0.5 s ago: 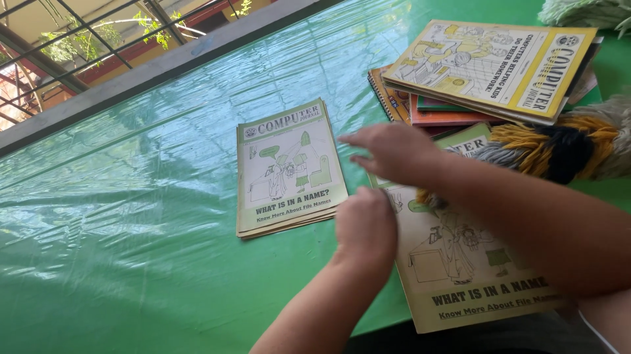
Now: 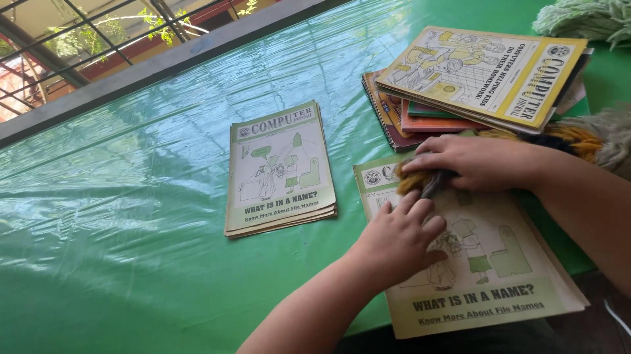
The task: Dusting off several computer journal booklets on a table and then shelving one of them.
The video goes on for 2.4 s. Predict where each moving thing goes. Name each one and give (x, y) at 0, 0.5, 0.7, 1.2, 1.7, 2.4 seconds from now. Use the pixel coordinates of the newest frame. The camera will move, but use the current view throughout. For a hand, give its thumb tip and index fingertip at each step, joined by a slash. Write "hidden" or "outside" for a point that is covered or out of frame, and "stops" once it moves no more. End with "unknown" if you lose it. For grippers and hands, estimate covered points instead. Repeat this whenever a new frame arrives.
multicolored yarn duster: (552, 146) (537, 208) (534, 179) (547, 166) (533, 189) (523, 190)
left hand: (446, 258)/(438, 226) (398, 210)/(387, 197) (399, 209)/(383, 170) (378, 193)/(371, 163) (379, 196)/(368, 166) (361, 192)/(349, 177)
right hand: (455, 176)/(403, 167) (452, 318)/(427, 319) (428, 233)/(393, 236) (433, 200)/(402, 192) (427, 253)/(394, 259) (424, 257)/(387, 263)

